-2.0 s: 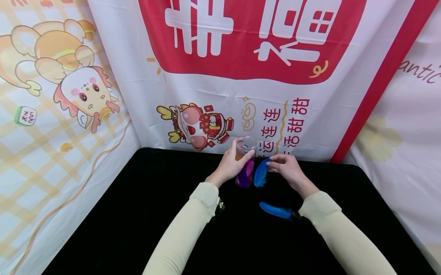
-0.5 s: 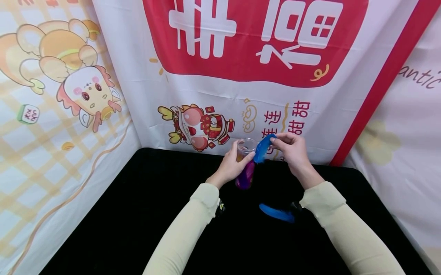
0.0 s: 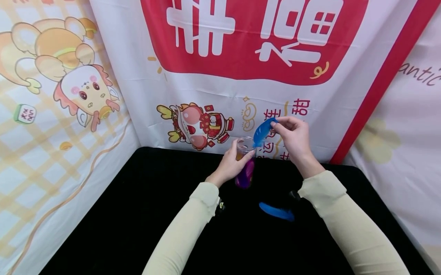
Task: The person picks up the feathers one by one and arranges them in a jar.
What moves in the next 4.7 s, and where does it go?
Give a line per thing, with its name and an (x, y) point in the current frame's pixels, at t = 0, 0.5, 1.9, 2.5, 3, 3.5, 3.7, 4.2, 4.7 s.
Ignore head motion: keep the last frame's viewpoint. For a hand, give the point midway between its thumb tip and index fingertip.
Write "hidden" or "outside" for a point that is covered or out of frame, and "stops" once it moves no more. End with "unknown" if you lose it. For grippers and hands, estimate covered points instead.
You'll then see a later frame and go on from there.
blue feather: (263, 132) (255, 130) (248, 159) (244, 176) stops
right hand: (268, 122) (261, 119) (246, 138) (250, 138) (260, 148) (259, 171) (261, 180) (263, 198) (264, 207)

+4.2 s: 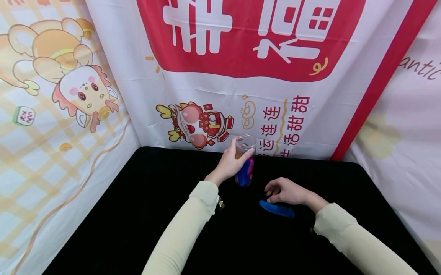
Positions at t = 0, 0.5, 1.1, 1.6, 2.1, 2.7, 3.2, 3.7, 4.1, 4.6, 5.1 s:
blue feather: (277, 209) (277, 211) (277, 212) (269, 199) (268, 181) (265, 167) (262, 155) (264, 144) (264, 132) (257, 127) (253, 129)
right hand: (263, 196) (264, 205) (264, 205) (263, 189) (266, 171) (265, 158) (263, 146) (265, 136) (266, 123) (261, 119) (256, 121)

